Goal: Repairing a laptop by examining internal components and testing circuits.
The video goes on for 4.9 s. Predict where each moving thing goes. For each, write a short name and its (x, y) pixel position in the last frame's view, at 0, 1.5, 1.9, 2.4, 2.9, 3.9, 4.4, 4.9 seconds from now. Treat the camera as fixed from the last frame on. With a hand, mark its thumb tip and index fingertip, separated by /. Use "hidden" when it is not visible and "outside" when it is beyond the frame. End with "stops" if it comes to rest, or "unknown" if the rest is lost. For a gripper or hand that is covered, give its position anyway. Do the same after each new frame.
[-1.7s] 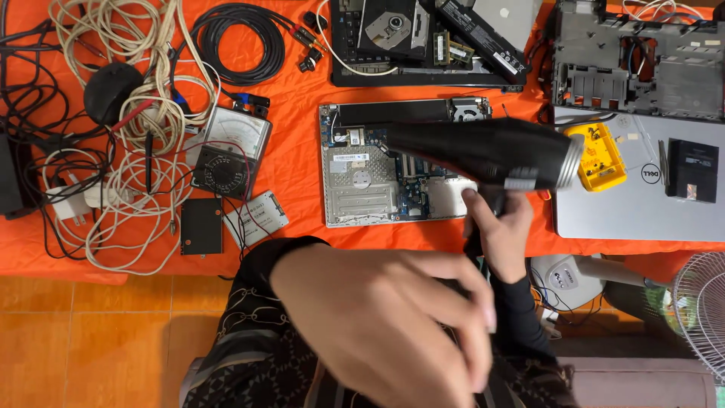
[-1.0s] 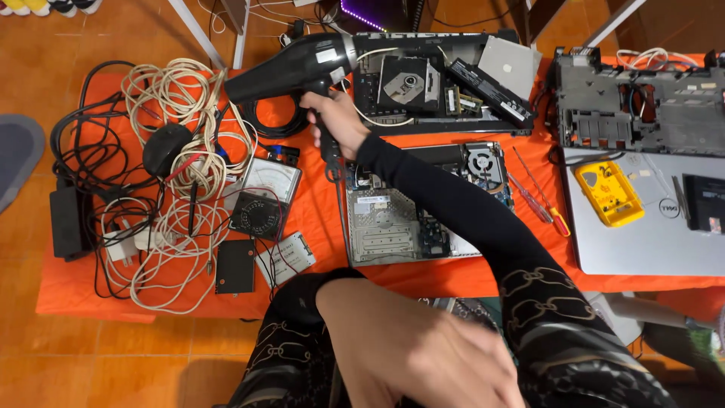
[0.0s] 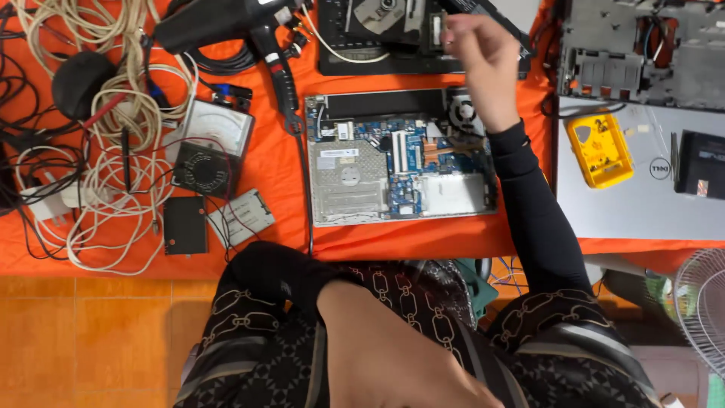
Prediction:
left hand: outside (377, 124)/(380, 119) (382, 131)/(383, 123) (385, 130)/(376, 129) (398, 122)/(395, 117) (351, 133)/(341, 108) (360, 144)/(352, 127) (369, 144)/(359, 128)
right hand: (454, 34)/(440, 28) (460, 71)/(461, 80) (432, 119)/(413, 115) (427, 125)/(409, 120) (430, 124)/(413, 117) (469, 86)/(462, 82) (458, 96)/(458, 85) (468, 94)/(464, 87)

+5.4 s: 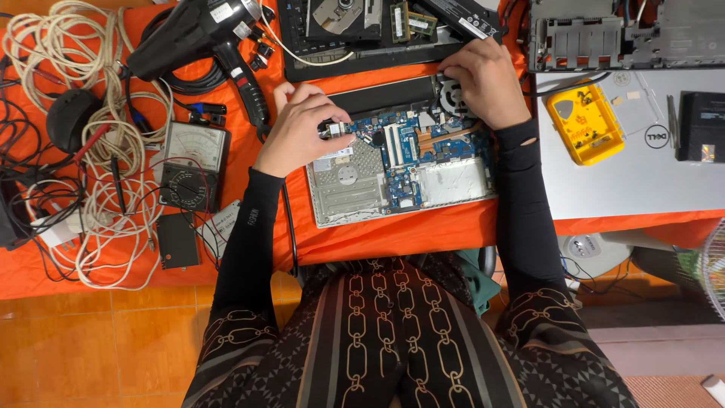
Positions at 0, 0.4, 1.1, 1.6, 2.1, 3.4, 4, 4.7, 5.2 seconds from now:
yellow-handled screwdriver: (499, 132) (499, 132) (499, 132) (499, 132) (499, 132) (431, 44) (373, 68) (430, 40) (482, 70)
left hand: (354, 141)/(343, 128) (351, 140)/(343, 120) (328, 143)/(318, 124) (328, 143)/(319, 124) (336, 137)/(326, 123) (333, 139)/(326, 121) (324, 148)/(319, 129) (329, 142)/(322, 125) (335, 130)/(325, 111)
right hand: (450, 69)/(445, 67) (452, 68)/(447, 65) (445, 65)/(441, 62) (454, 59)/(450, 57) (531, 122)/(533, 117) (486, 18)/(487, 13) (412, 24)/(398, 27) (490, 12)/(488, 43) unknown

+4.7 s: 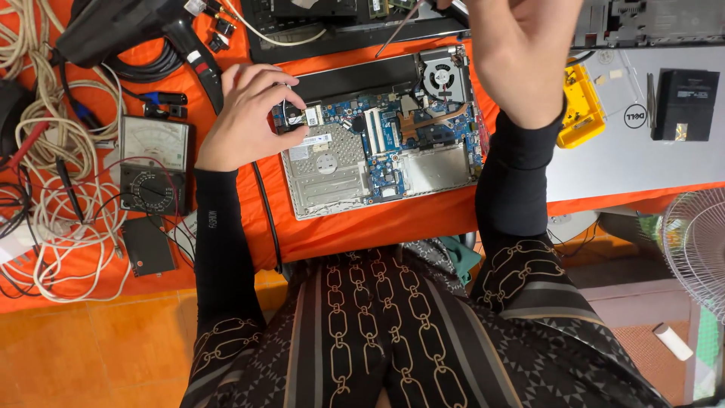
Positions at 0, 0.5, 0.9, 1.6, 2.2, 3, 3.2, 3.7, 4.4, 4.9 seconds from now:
yellow-handled screwdriver: (410, 17) (475, 53) (533, 85) (561, 174) (496, 135) (509, 121) stops
clear and red tester screwdriver: (481, 131) (481, 131) (481, 131) (481, 131) (481, 131) (476, 103) (475, 99) (493, 97) (428, 134) (419, 131)
left hand: (303, 131)/(295, 113) (309, 119)/(297, 98) (376, 103)/(377, 88) (406, 94)/(404, 87) stops

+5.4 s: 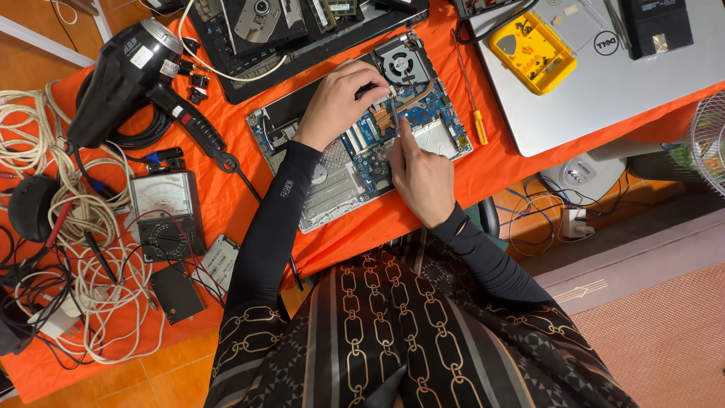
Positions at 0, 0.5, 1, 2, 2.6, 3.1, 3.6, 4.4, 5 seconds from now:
clear and red tester screwdriver: (397, 119) (397, 118) (433, 51) (394, 30) (392, 32) stops
left hand: (386, 91)/(381, 87) (386, 93)/(382, 89) (387, 91)/(376, 78) (387, 89)/(364, 69) (390, 90)/(385, 85) stops
right hand: (396, 146)/(405, 117) (397, 146)/(405, 119) (445, 70)/(451, 57) (390, 15)/(384, 25) (387, 17)/(381, 28) (386, 16)/(380, 26) (387, 18)/(379, 27) (388, 18)/(380, 26) (383, 19)/(373, 21)

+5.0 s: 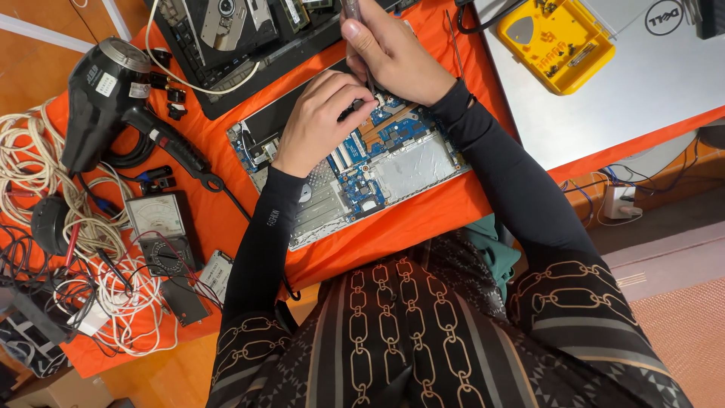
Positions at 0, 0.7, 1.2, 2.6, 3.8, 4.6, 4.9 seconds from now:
clear and red tester screwdriver: (359, 40) (356, 38) (357, 40) (354, 37) (407, 146) (376, 133) (375, 133)
right hand: (347, 26)/(341, 24) (344, 25)/(334, 19) (346, 27)/(336, 22) (342, 33)/(331, 23) (414, 156)/(427, 142) (378, 163)/(380, 128) (379, 163)/(379, 128)

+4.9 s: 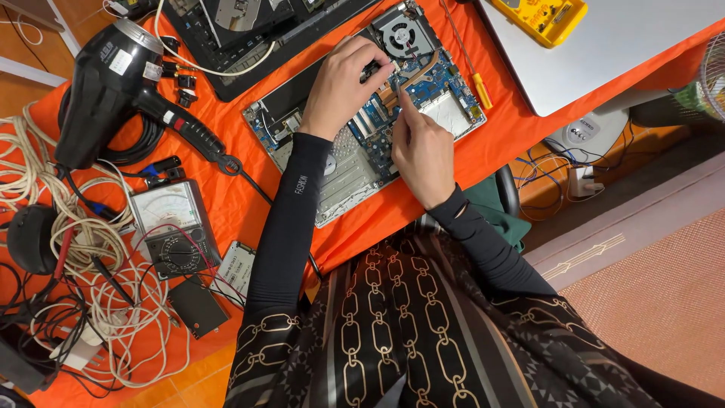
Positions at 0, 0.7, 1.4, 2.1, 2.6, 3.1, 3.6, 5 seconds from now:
clear and red tester screwdriver: (399, 92) (399, 90) (402, 88) (403, 89) (470, 48) (438, 44) hidden hidden
left hand: (390, 67)/(380, 66) (392, 66)/(381, 65) (392, 63)/(383, 62) (388, 66)/(385, 62) (383, 71)/(378, 61) (274, 115)/(268, 107) (277, 129)/(266, 119) (290, 137)/(275, 119)
right hand: (402, 122)/(403, 87) (399, 118)/(404, 85) (401, 120)/(407, 84) (406, 121)/(408, 83) (464, 64)/(469, 42) (446, 49)/(448, 33) (380, 76)/(383, 68) (362, 55)/(367, 45)

